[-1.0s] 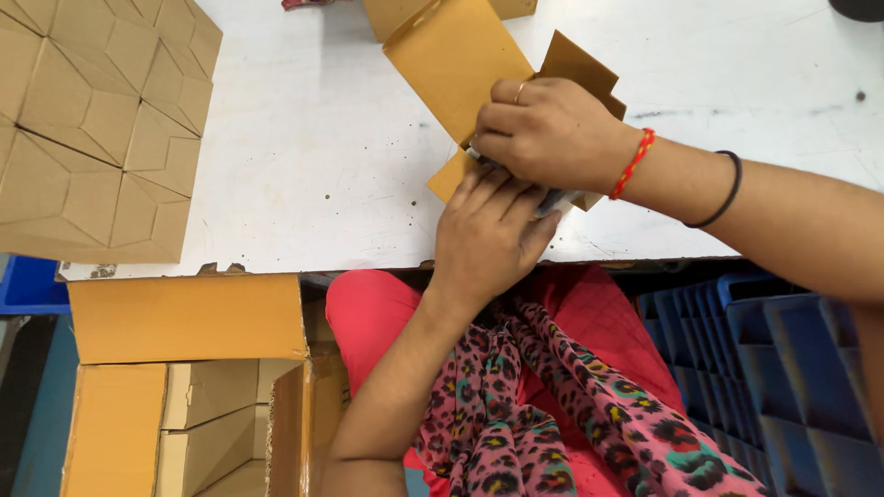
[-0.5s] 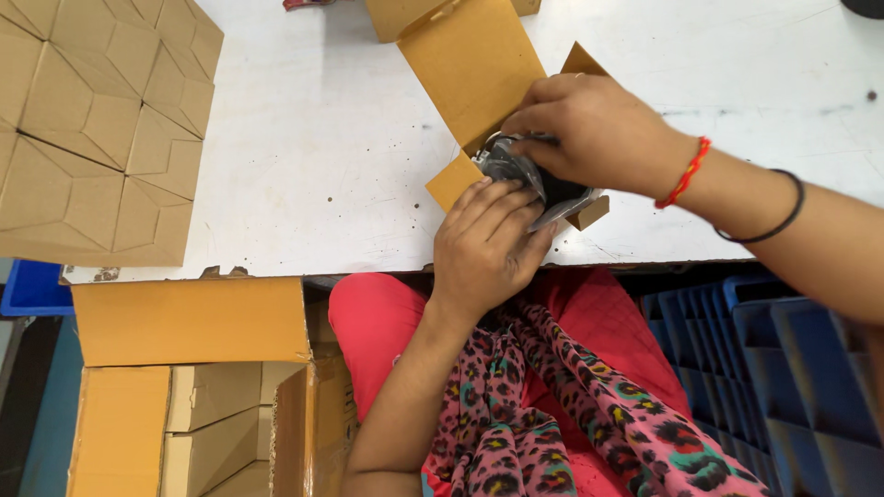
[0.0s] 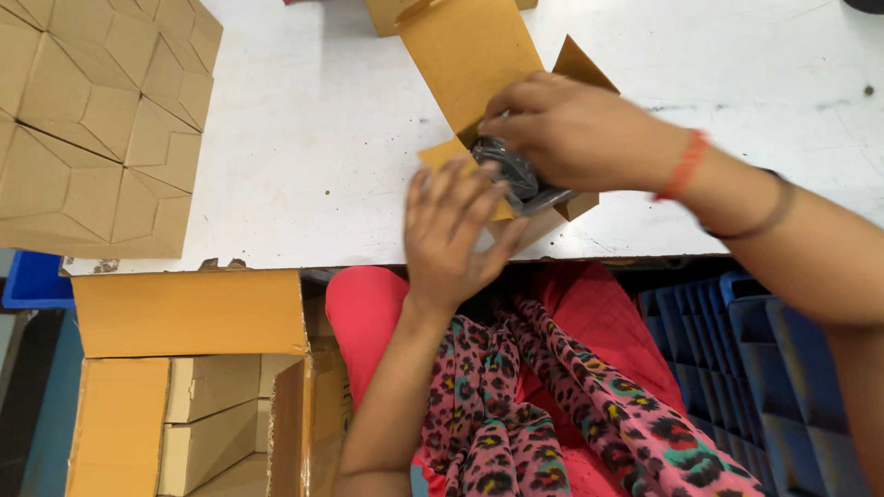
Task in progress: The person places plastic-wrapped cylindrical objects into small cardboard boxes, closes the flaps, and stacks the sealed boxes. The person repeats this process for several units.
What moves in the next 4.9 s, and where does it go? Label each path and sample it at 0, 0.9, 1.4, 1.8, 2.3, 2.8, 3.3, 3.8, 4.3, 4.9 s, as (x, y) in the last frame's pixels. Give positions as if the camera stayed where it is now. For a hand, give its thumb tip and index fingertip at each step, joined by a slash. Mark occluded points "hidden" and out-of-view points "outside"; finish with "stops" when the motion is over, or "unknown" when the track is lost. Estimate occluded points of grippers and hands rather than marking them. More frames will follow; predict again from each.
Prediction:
small brown cardboard box: (519, 168) (523, 170) (555, 167) (569, 164) (562, 168) (561, 163) (564, 164) (563, 167) (565, 166) (555, 153)
black cylindrical object in plastic wrap: (522, 168) (521, 155) (569, 153) (575, 201) hidden hidden hidden hidden hidden hidden
left hand: (511, 217)/(489, 190) (472, 156)/(444, 122) (533, 138)/(515, 100) (504, 182)/(516, 128) (528, 205)/(529, 156) (529, 196)/(532, 155) (563, 164)/(545, 140) (616, 124)/(593, 91) (628, 147)/(586, 91) (575, 226)/(576, 189)
right hand: (530, 146)/(494, 123) (538, 160)/(542, 150) (629, 101)/(612, 73) (634, 178)/(621, 153) (610, 210)/(615, 196) (565, 234)/(577, 205) (569, 235)/(577, 216) (564, 234)/(573, 210) (557, 216)/(598, 210) (581, 216)/(600, 186)

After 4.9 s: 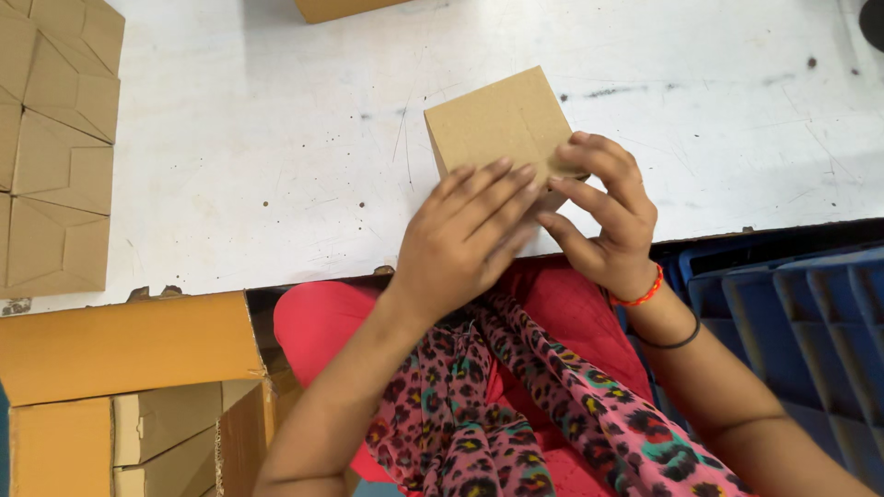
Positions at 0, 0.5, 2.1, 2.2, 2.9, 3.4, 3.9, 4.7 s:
left hand: (530, 225)/(528, 187) (525, 211)/(518, 203) (268, 117)/(311, 102) (277, 112)/(314, 99) (289, 120)/(316, 110) (298, 115)/(324, 110) (323, 103)/(335, 103) (360, 107)/(356, 100)

